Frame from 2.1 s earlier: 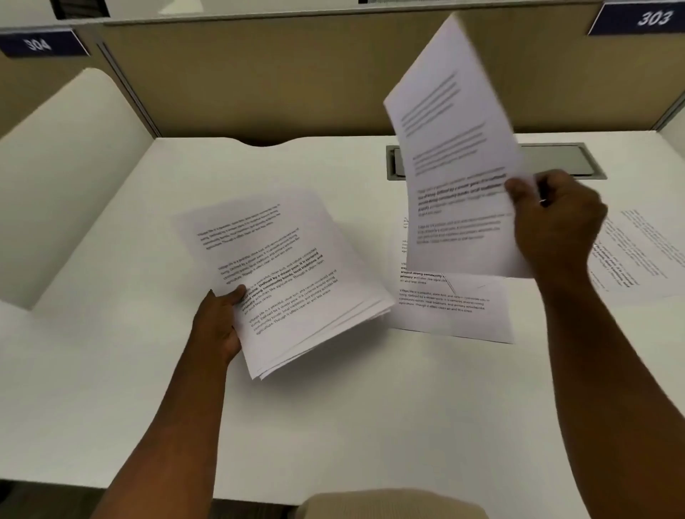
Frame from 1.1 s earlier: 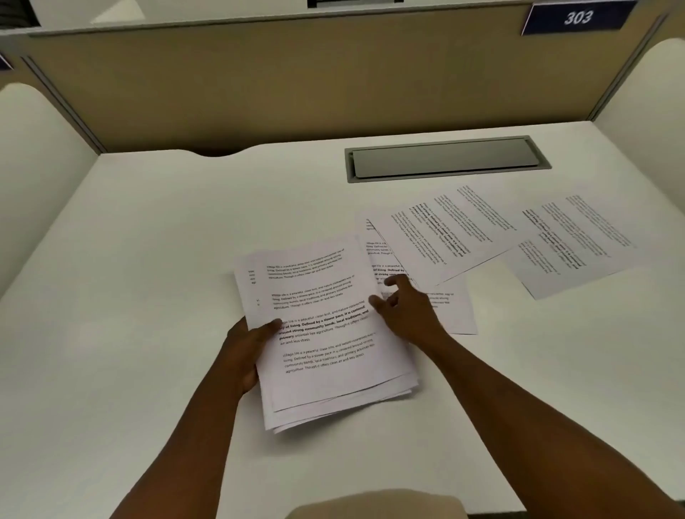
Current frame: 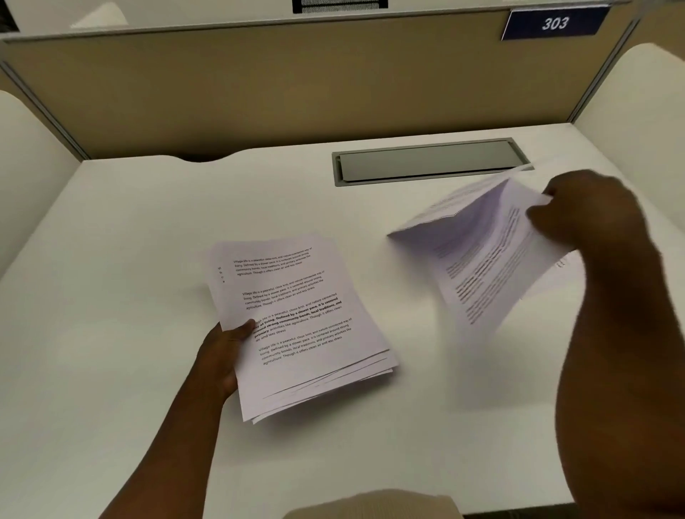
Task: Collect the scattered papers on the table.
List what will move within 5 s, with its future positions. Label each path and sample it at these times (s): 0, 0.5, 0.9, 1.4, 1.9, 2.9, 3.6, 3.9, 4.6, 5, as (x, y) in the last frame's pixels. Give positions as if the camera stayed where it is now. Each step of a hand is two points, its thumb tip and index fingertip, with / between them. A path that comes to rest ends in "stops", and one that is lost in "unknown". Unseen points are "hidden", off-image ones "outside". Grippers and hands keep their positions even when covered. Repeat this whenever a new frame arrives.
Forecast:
stack of printed papers: (300, 323) (303, 323) (310, 350) (306, 327) (314, 298) (315, 305) (325, 315) (325, 338) (320, 319) (319, 313)
printed paper sheet: (492, 255) (511, 149) (302, 258) (310, 314) hidden hidden hidden hidden hidden hidden
printed paper sheet: (569, 257) (569, 257) (569, 257) (569, 257) (561, 227) (558, 234) (428, 146) (351, 242) (337, 278) hidden
printed paper sheet: (449, 205) (449, 205) (449, 205) (449, 205) (449, 205) (449, 205) (449, 205) (449, 205) (449, 205) (430, 185)
left hand: (257, 328)/(253, 313) (261, 327)/(258, 313) (255, 318)/(258, 312) (266, 323)/(258, 310) (279, 299)/(276, 291) (283, 298)/(278, 287) (289, 307)/(287, 297) (270, 291)/(283, 297) (280, 307)/(276, 299) (282, 310)/(280, 300)
right hand: (538, 210)/(548, 203) (618, 62)/(618, 65) (382, 256)/(382, 256) (390, 282)/(400, 289) (502, 273)/(507, 279) (567, 276)/(582, 277) (489, 195)/(492, 189) (392, 290)/(393, 284) (454, 243)/(484, 238) (456, 239)/(488, 236)

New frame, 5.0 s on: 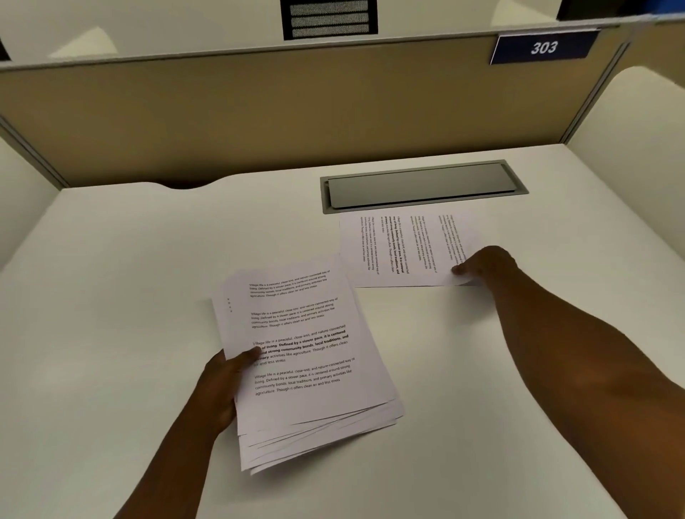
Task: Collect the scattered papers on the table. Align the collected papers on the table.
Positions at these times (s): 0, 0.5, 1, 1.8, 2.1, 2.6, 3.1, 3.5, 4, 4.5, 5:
stack of printed papers: (304, 355) (306, 356) (311, 381) (326, 382) (330, 363) (318, 275) (315, 267) (317, 263) (317, 265) (321, 258) (327, 252)
printed paper sheet: (410, 246) (428, 183) (377, 228) (328, 380) hidden hidden hidden hidden hidden hidden hidden
left hand: (262, 354)/(261, 341) (264, 353)/(262, 342) (264, 362)/(264, 349) (279, 367)/(273, 353) (279, 357)/(283, 345) (261, 273)/(255, 256) (245, 256)/(220, 227) (254, 247)/(209, 206) (239, 227)/(219, 187) (254, 249)/(208, 210) (272, 260)/(261, 235)
right hand: (448, 270)/(482, 266) (489, 165)/(497, 163) (446, 146)/(441, 144) (354, 297)/(369, 292) (364, 305)/(386, 307) (381, 264)/(373, 246) (379, 247)/(383, 221) (378, 233)/(393, 210) (380, 193)/(397, 166) (387, 235)/(388, 216) (387, 244)/(383, 226)

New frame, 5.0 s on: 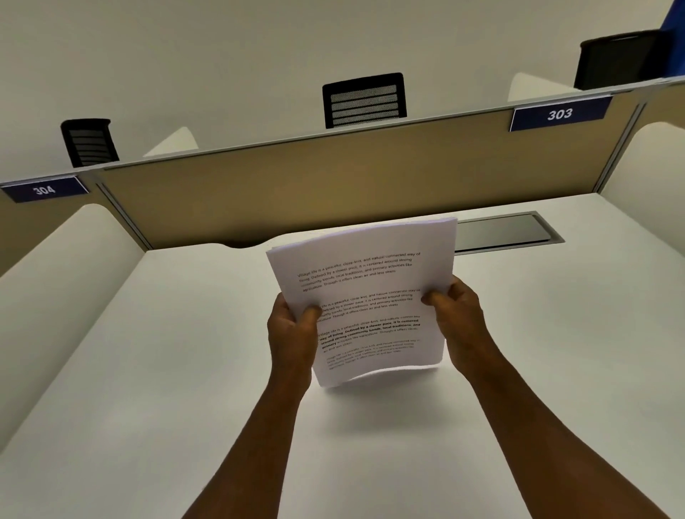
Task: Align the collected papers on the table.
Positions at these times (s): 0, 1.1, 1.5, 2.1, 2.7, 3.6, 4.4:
left hand: (323, 308)/(313, 287) (334, 327)/(323, 309) (327, 325)/(320, 310) (332, 326)/(322, 311) (329, 318)/(311, 298) (331, 315)/(322, 301) (333, 345)/(329, 329)
right hand: (423, 294)/(419, 278) (413, 313)/(410, 294) (416, 305)/(415, 289) (412, 308)/(413, 293) (420, 307)/(419, 288) (414, 299)/(415, 282) (411, 332)/(409, 316)

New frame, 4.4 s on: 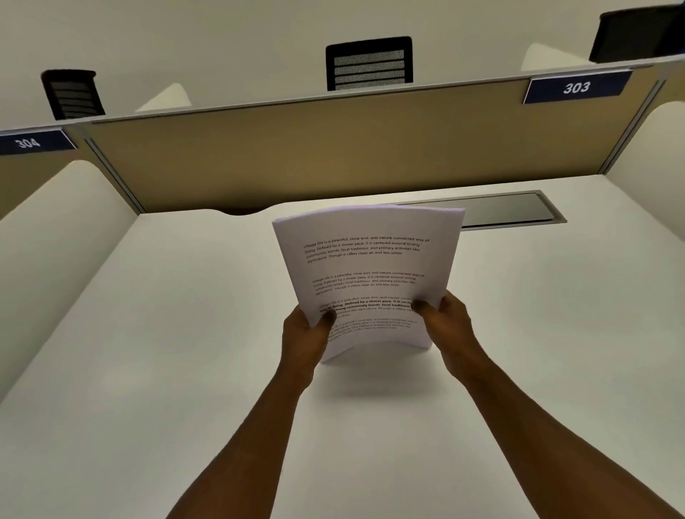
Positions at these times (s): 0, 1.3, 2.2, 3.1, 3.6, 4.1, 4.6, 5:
stack of printed papers: (371, 282) (375, 276) (372, 296) stops
left hand: (334, 313)/(332, 297) (292, 285)/(292, 272) (304, 298)/(291, 278) (277, 253)/(282, 276) (278, 260)/(282, 278) (278, 268)/(282, 270) (302, 294)/(292, 279) (300, 306)/(296, 291)
right hand: (414, 303)/(413, 286) (447, 250)/(450, 245) (437, 275)/(445, 263) (462, 241)/(448, 261) (465, 242)/(454, 265) (464, 250)/(442, 263) (428, 283)/(435, 271) (431, 290)/(436, 275)

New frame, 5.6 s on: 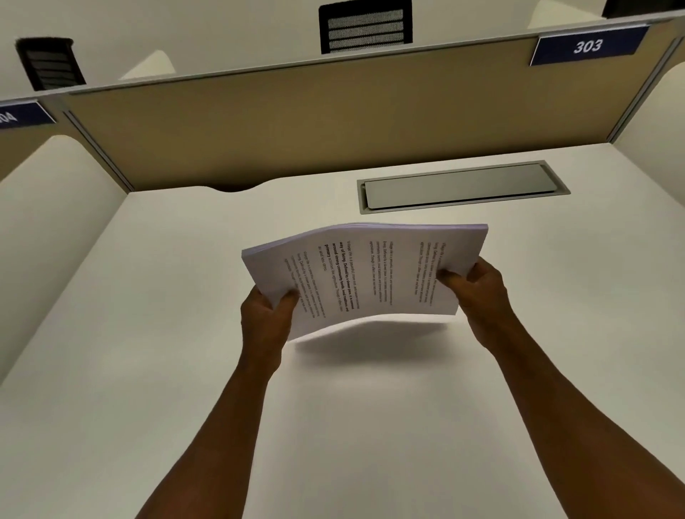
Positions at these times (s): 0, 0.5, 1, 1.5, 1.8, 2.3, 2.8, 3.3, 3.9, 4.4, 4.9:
stack of printed papers: (366, 275) (368, 285) (362, 270) (360, 269) (356, 272) (357, 268) (361, 275) (382, 272) (357, 202) (364, 253) (362, 258)
left hand: (296, 292)/(286, 275) (302, 300)/(291, 283) (303, 294)/(292, 275) (300, 294)/(289, 277) (296, 294)/(283, 277) (293, 291)/(282, 273) (301, 302)/(290, 284) (310, 280)/(313, 263) (309, 254)/(289, 224) (310, 271)/(312, 251) (314, 271)/(306, 247)
right hand: (439, 272)/(442, 253) (432, 275)/(437, 259) (422, 269)/(428, 253) (421, 259)/(427, 247) (418, 264)/(424, 250) (419, 264)/(424, 248) (421, 273)/(432, 255) (380, 250)/(380, 188) (410, 204)/(409, 183) (406, 260)/(409, 241) (409, 262)/(409, 240)

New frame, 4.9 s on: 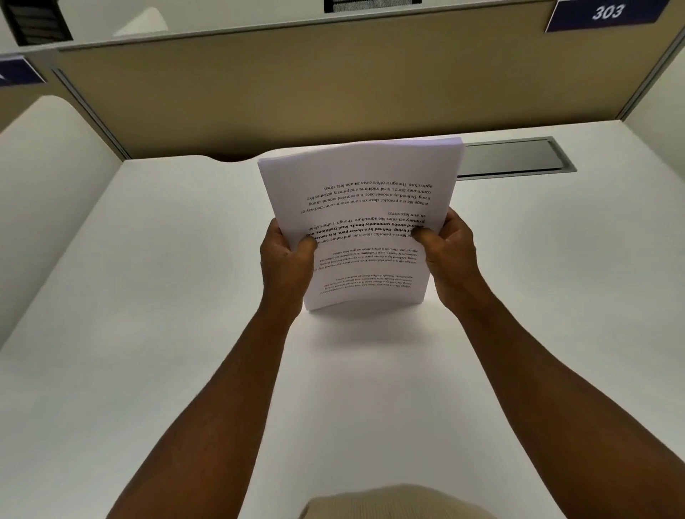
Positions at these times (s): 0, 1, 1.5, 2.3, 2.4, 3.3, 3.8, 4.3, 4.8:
stack of printed papers: (364, 227) (363, 221) (363, 216) (360, 226) (362, 228) (366, 224) (372, 221) (371, 231) (361, 254)
left hand: (315, 239)/(308, 214) (318, 242)/(313, 222) (319, 246)/(315, 226) (320, 276)/(318, 256) (319, 277)/(318, 259) (305, 214)/(303, 208) (295, 224)/(279, 177) (285, 243)/(279, 229) (289, 256)/(281, 239)
right hand: (411, 232)/(412, 209) (409, 236)/(407, 215) (407, 236)/(409, 216) (399, 260)/(399, 240) (400, 261)/(399, 242) (441, 167)/(433, 146) (437, 178)/(439, 158) (451, 196)/(455, 182) (433, 247)/(435, 225)

